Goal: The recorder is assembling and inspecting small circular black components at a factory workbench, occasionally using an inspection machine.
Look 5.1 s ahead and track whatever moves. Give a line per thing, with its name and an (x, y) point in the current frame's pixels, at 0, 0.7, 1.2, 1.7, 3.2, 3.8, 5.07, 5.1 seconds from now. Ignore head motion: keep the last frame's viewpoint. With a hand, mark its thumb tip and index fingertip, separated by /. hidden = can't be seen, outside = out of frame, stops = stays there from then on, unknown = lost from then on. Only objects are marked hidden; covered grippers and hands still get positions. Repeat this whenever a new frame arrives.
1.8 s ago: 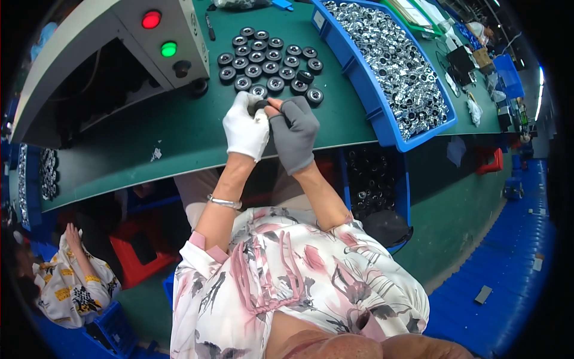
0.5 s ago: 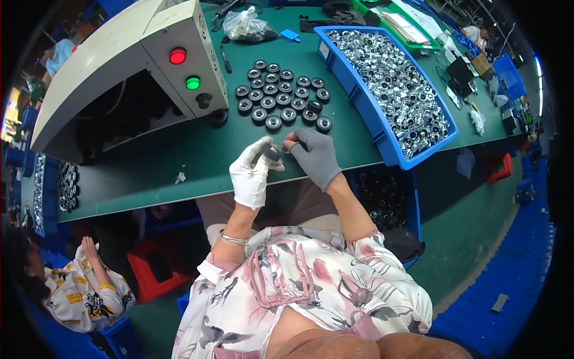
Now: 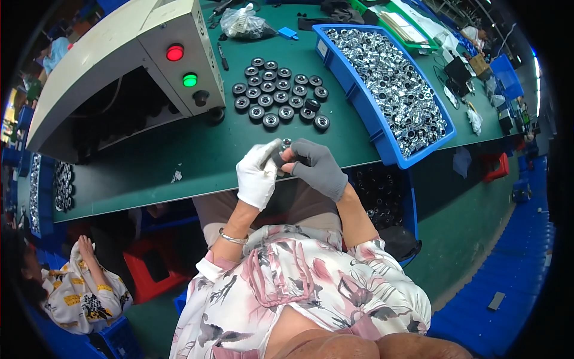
black rubber toy tire: (278, 159) (281, 170) (284, 177) (292, 167) (287, 175) (286, 185) (296, 183) (296, 183)
left hand: (270, 157)/(276, 139) (278, 175)/(279, 174) (281, 181)/(284, 166) (291, 181)/(286, 169) (291, 185)/(288, 161) (284, 194)/(287, 175) (302, 200)/(292, 175) (301, 199)/(291, 173)
right hand: (286, 166)/(285, 158) (284, 182)/(295, 178) (289, 189)/(298, 179) (297, 174)/(294, 175) (296, 187)/(296, 182) (291, 196)/(298, 187) (300, 189)/(300, 189) (299, 189)/(300, 189)

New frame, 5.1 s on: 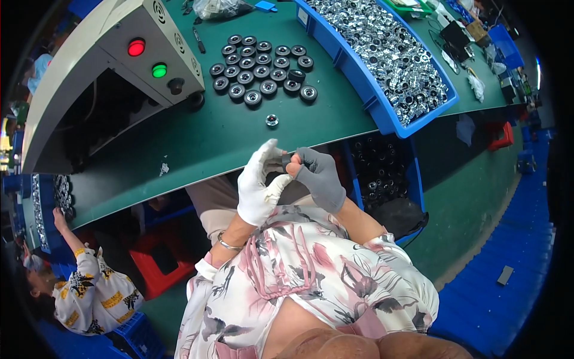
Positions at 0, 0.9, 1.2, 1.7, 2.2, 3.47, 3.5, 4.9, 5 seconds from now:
black rubber toy tire: (286, 162) (278, 161) (281, 166) (279, 164) (280, 172) (279, 176) (279, 174) (275, 169) (273, 169)
left hand: (293, 178)/(279, 151) (274, 174)/(276, 162) (280, 181)/(278, 176) (286, 180)/(274, 162) (284, 183)/(272, 164) (287, 188)/(276, 162) (286, 188)/(276, 161) (278, 185)/(273, 170) (275, 184)/(271, 172)
right hand: (289, 168)/(292, 167) (282, 174)/(288, 173) (285, 180)/(288, 177) (288, 171)/(287, 172) (291, 166)/(276, 167) (294, 172)/(278, 172) (293, 174)/(281, 172) (278, 174)/(280, 176) (279, 174)/(279, 175)

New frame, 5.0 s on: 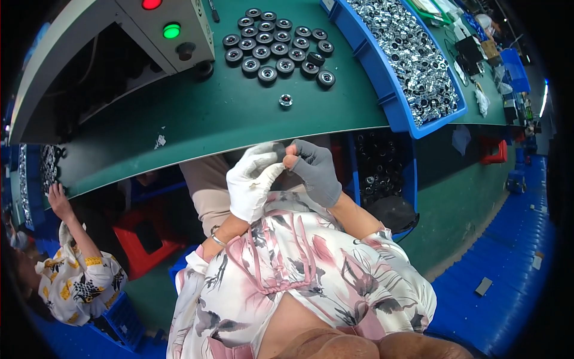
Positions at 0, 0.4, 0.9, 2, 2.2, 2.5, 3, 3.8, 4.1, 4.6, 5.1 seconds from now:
black rubber toy tire: (280, 152) (282, 157) (283, 160) (281, 164) (287, 168) (282, 166) (274, 168) (277, 165) (264, 138) (271, 130) (272, 133)
chrome wheel hub: (285, 101) (285, 101) (285, 101) (285, 101) (285, 101) (285, 101) (285, 101) (285, 101) (286, 99) (283, 140) (278, 139)
left hand: (280, 168)/(277, 155) (283, 170)/(277, 155) (284, 169)/(284, 147) (280, 169)/(280, 146) (288, 179)/(285, 152) (285, 179)/(281, 153) (282, 182)/(276, 150) (280, 178)/(275, 149) (267, 151)/(262, 124) (270, 140)/(262, 120) (266, 136)/(276, 128)
right hand: (286, 157)/(285, 159) (286, 171)/(291, 167) (286, 176)/(294, 170) (287, 178)/(290, 171) (291, 180)/(293, 175) (295, 176)/(298, 167) (284, 181)/(285, 174) (284, 168)/(287, 168) (287, 107)/(286, 96) (287, 148)/(291, 132) (284, 145)/(288, 138)

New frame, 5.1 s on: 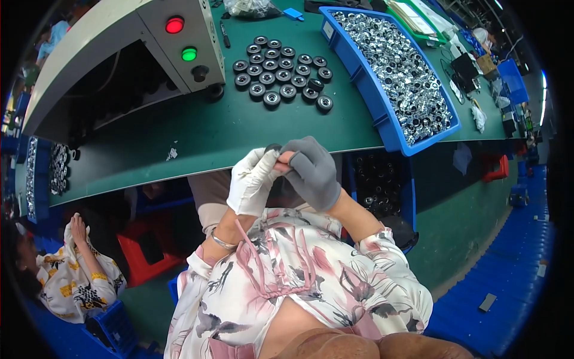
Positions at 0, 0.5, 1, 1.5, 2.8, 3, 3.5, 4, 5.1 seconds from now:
black rubber toy tire: (274, 152) (273, 154) (278, 166) (279, 172) (269, 158) (266, 168) (268, 161) (273, 155) (273, 160)
chrome wheel hub: (279, 157) (275, 156) (279, 169) (280, 177) hidden hidden hidden (273, 154) hidden
left hand: (268, 154)/(277, 148) (272, 159)/(277, 154) (282, 177)/(277, 156) (281, 182)/(273, 167) (275, 161)/(269, 153) (272, 169)/(265, 164) (275, 159)/(268, 157) (262, 151)/(268, 145) (274, 167)/(271, 156)
right hand: (284, 163)/(287, 156) (286, 167)/(284, 158) (284, 173)/(282, 156) (283, 185)/(280, 165) (277, 170)/(275, 152) (278, 179)/(274, 163) (278, 171)/(279, 156) (281, 164)/(277, 142) (281, 169)/(273, 154)

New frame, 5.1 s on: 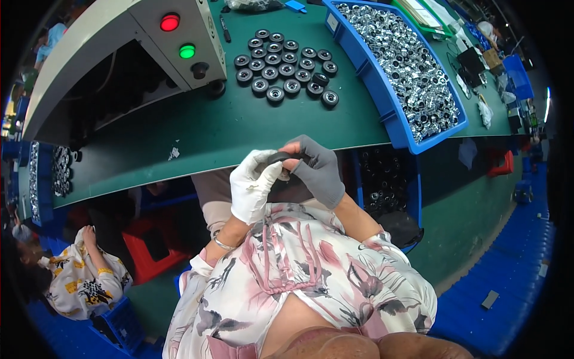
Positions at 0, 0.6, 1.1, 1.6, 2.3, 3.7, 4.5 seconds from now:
black rubber toy tire: (279, 158) (276, 158) (277, 150) (273, 153) (276, 148) (278, 150) (276, 143)
left hand: (279, 165)/(276, 153) (279, 161)/(275, 155) (279, 155)/(271, 140) (276, 158)/(272, 147) (280, 153)/(275, 142) (283, 155)/(282, 142) (280, 149)/(275, 133)
right hand: (286, 168)/(279, 152) (287, 165)/(282, 149) (285, 160)/(279, 142) (285, 160)/(277, 142) (290, 156)/(282, 139) (292, 159)/(279, 143) (290, 149)/(276, 131)

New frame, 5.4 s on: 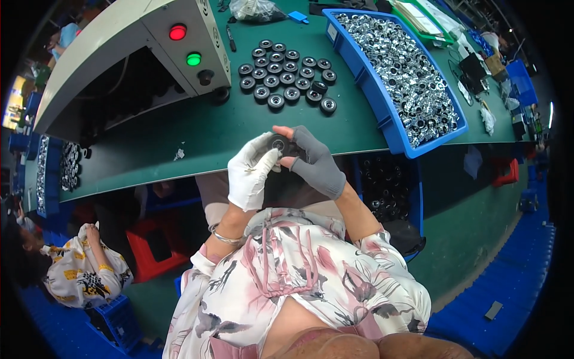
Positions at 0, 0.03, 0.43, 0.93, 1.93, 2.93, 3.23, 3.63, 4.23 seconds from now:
black rubber toy tire: (278, 144) (279, 145) (279, 148) (279, 147) (290, 165) (289, 162) (287, 169) (294, 169) (294, 166)
chrome wheel hub: (278, 145) (279, 146) (278, 148) (278, 148) hidden (289, 162) (289, 169) hidden hidden
left hand: (275, 152)/(270, 135) (275, 153)/(269, 135) (273, 152)/(270, 131) (285, 154)/(279, 137) (281, 159)/(299, 157) (272, 158)/(295, 154) (275, 162)/(293, 160) (284, 170)/(294, 161) (289, 167)/(295, 159)
right hand: (284, 160)/(275, 128) (284, 161)/(276, 130) (277, 164)/(275, 139) (282, 160)/(278, 138) (291, 176)/(290, 154) (286, 175)/(286, 152) (285, 180)/(281, 158) (292, 186)/(286, 164) (295, 176)/(294, 155)

